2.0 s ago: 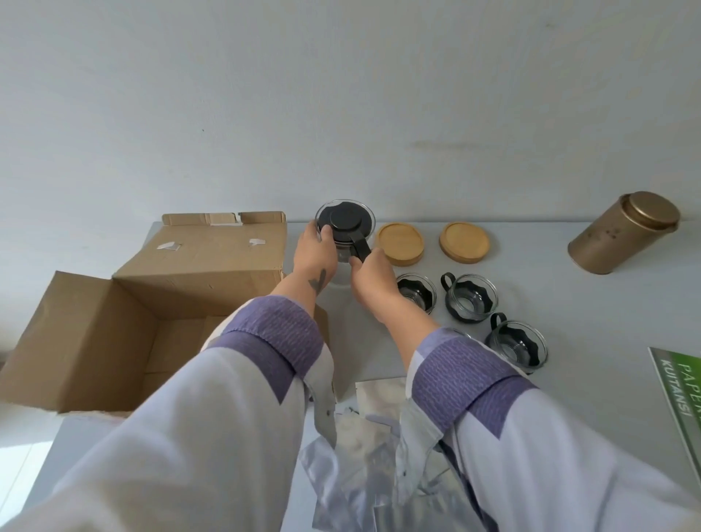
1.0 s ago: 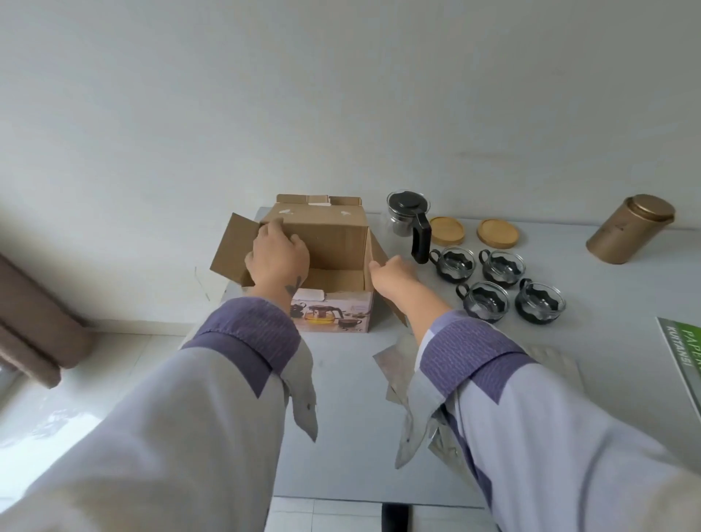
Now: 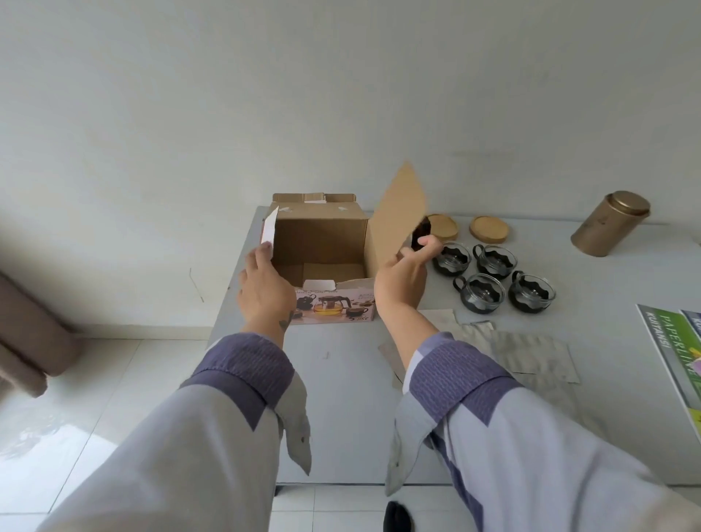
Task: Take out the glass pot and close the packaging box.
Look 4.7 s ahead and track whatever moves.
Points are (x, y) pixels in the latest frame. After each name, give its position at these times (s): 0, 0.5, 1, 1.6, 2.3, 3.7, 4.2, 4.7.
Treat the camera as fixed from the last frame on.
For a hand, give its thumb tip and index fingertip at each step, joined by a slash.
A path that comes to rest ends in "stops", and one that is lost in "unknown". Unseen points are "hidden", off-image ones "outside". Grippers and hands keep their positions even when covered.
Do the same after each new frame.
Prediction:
left hand: (268, 285)/(264, 243) (273, 274)/(273, 250) (273, 229)/(260, 221) (274, 229)/(267, 224) (274, 268)/(272, 264) (260, 264)/(264, 244) (263, 267)/(269, 246) (293, 275)/(290, 248)
right hand: (403, 262)/(419, 242) (357, 267)/(347, 255) (363, 217)/(361, 231) (368, 210)/(367, 197) (357, 242)/(369, 224) (371, 265)/(360, 245) (371, 267)/(360, 246) (336, 288)/(336, 267)

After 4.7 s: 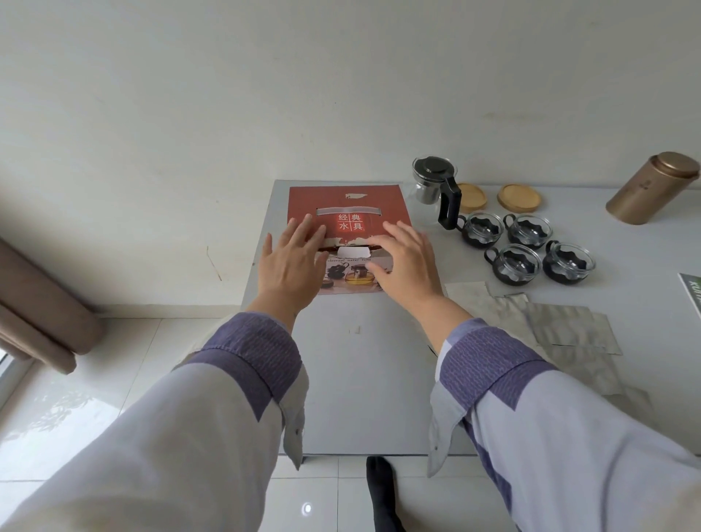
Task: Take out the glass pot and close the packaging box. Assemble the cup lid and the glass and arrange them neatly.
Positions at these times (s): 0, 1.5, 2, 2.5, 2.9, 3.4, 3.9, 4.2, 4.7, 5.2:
red cardboard tea set box: (348, 236) (337, 198) (337, 192) (336, 187) (327, 188) stops
left hand: (324, 248)/(319, 220) (300, 187)/(278, 182) (302, 177)/(283, 171) (306, 182)/(289, 166) (360, 206)/(345, 182) (484, 304)/(470, 271) (542, 331)/(516, 294) (560, 316)/(529, 279) (546, 243)/(523, 216) (530, 205)/(513, 184)
right hand: (369, 261)/(368, 239) (390, 187)/(394, 181) (380, 177)/(387, 172) (379, 178)/(394, 174) (421, 206)/(430, 201) (541, 309)/(545, 304) (590, 337)/(592, 318) (610, 319)/(609, 298) (584, 243)/(584, 232) (554, 206)/(556, 200)

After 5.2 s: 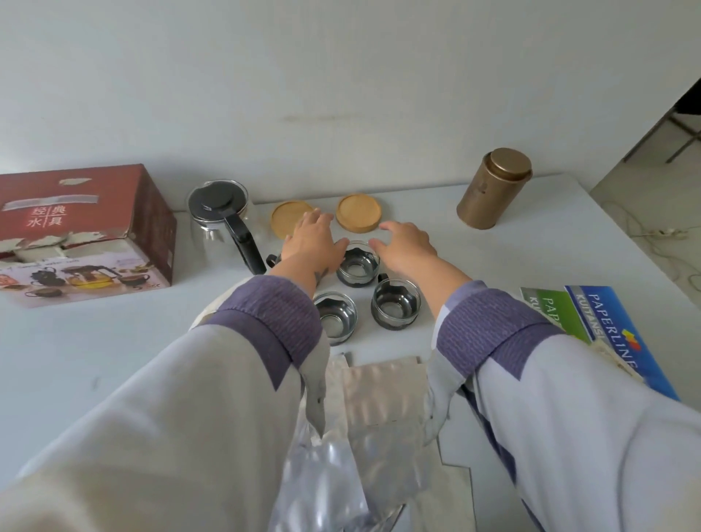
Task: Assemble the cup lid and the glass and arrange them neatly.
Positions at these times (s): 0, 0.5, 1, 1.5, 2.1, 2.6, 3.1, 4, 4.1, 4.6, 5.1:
glass cup with black handle: (395, 303) (395, 303) (395, 303) (395, 303) (395, 303) (395, 303) (394, 300) (395, 300) (395, 298) (408, 267) (407, 226)
round bamboo cup lid: (358, 212) (358, 212) (355, 208) (357, 201) (403, 232) (409, 243) stops
left hand: (344, 238)/(328, 209) (328, 221)/(308, 211) (324, 223)/(308, 215) (328, 226)/(309, 214) (332, 228)/(307, 212) (357, 229)/(332, 212) (367, 271)/(336, 235) (359, 287)/(325, 250) (364, 283)/(325, 244) (375, 280)/(338, 232) (369, 275)/(338, 238)
right hand: (371, 236)/(381, 223) (358, 224)/(366, 205) (344, 220)/(363, 209) (341, 216)/(369, 198) (385, 249)/(411, 230) (393, 262)/(416, 249) (374, 317)/(409, 280) (376, 316)/(409, 281) (376, 314)/(409, 279) (388, 280)/(422, 252) (390, 237)/(422, 217)

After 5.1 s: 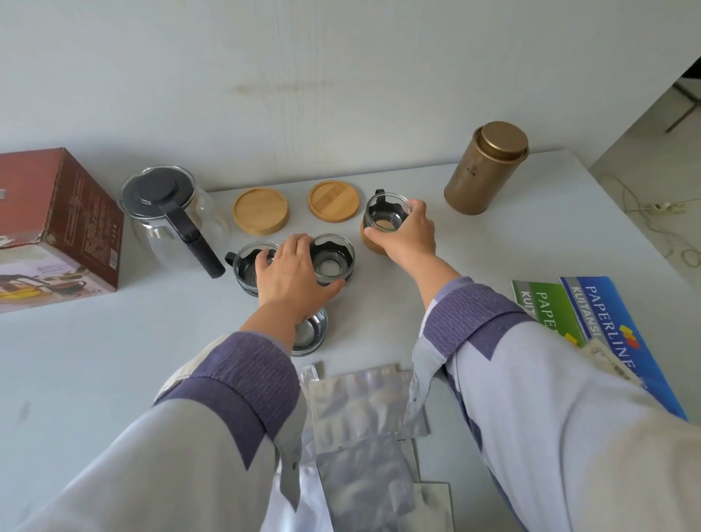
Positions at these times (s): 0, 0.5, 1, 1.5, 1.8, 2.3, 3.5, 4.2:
glass cup with black handle: (332, 259) (332, 259) (332, 259) (328, 256) (321, 208) (328, 186) (333, 192) (333, 192)
left hand: (342, 273)/(307, 231) (341, 273)/(307, 233) (321, 269)/(286, 230) (305, 272)/(278, 239) (297, 263)/(270, 226) (288, 263)/(267, 230) (229, 305)/(188, 276) (230, 302)/(188, 274)
right hand: (367, 228)/(404, 204) (364, 232)/(404, 208) (343, 280)/(366, 238) (308, 276)/(343, 240) (306, 227)/(341, 195) (316, 202)/(354, 181) (246, 226)/(272, 195) (243, 223)/(280, 196)

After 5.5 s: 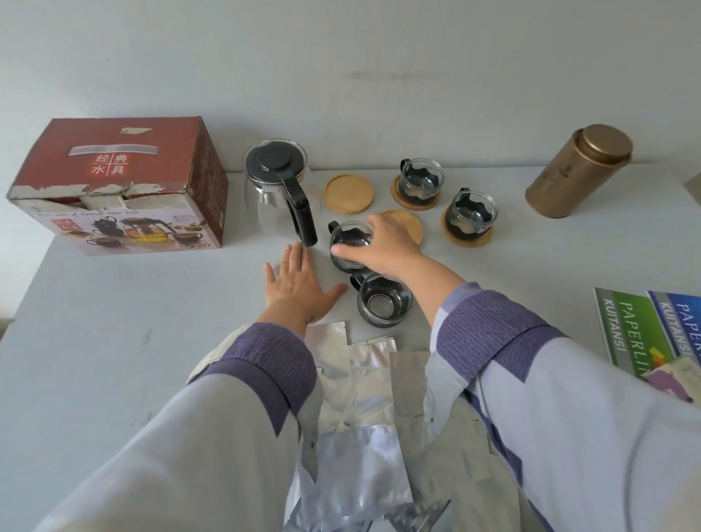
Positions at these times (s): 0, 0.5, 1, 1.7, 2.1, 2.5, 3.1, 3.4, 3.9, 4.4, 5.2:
glass cup with black handle: (350, 245) (354, 209) (345, 180) stops
glass cup with black handle: (383, 298) (383, 298) (383, 298) (383, 298) (378, 291) (393, 234) (396, 217) (394, 222) (360, 227) stops
round bamboo cup lid: (467, 233) (467, 233) (467, 233) (467, 233) (467, 233) (467, 233) (467, 233) (467, 233) (467, 233) (467, 233) (453, 236)
round bamboo cup lid: (402, 227) (402, 227) (402, 227) (402, 227) (402, 227) (402, 227) (402, 227) (383, 239) (348, 244) (359, 245) (359, 245)
left hand: (344, 282)/(301, 242) (347, 287)/(303, 242) (345, 285)/(302, 242) (346, 288)/(302, 243) (347, 290)/(302, 243) (346, 289)/(302, 243) (345, 286)/(303, 244) (345, 286)/(303, 244) (346, 286)/(303, 244) (408, 301)/(342, 264) (424, 305)/(350, 262)
right hand: (333, 247)/(368, 216) (340, 225)/(375, 184) (328, 192)/(365, 169) (353, 263)/(386, 235) (358, 315)/(386, 268) (370, 250)/(405, 213) (368, 229)/(417, 196) (373, 246)/(420, 205) (339, 250)/(389, 210) (424, 243)/(466, 227) (442, 241)/(484, 228)

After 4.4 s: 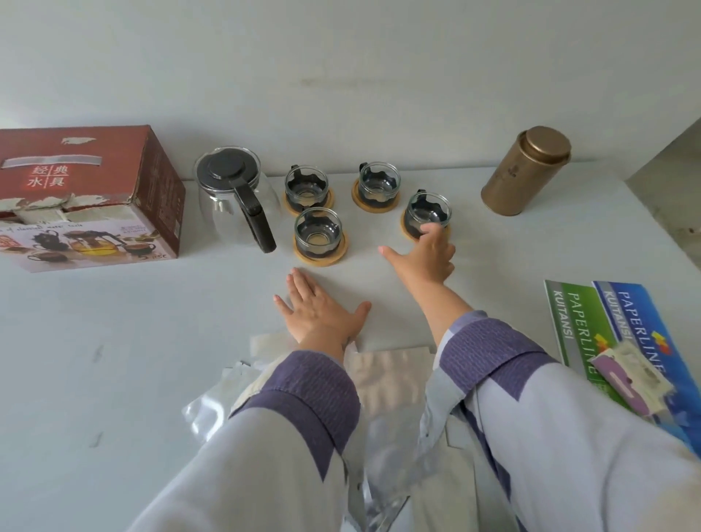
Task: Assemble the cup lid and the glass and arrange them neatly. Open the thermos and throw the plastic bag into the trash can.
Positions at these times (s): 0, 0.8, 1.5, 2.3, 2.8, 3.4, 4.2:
glass cup with black handle: (427, 214) (417, 219) (400, 228) stops
round bamboo cup lid: (416, 228) (412, 236) (400, 246) (400, 238) stops
gold canister lid: (545, 144) (545, 144) (545, 144) (545, 144) (545, 144) (545, 144) (528, 145)
left hand: (367, 302)/(302, 268) (384, 305)/(310, 266) (385, 307)/(309, 267) (355, 390)/(287, 326) (337, 395)/(261, 325) (495, 249)/(444, 182) (562, 182)/(511, 149)
right hand: (382, 245)/(422, 227) (401, 242)/(442, 228) (384, 263)/(430, 241) (363, 377)/(416, 322) (340, 375)/(396, 314) (516, 207)/(537, 186) (527, 142)/(532, 123)

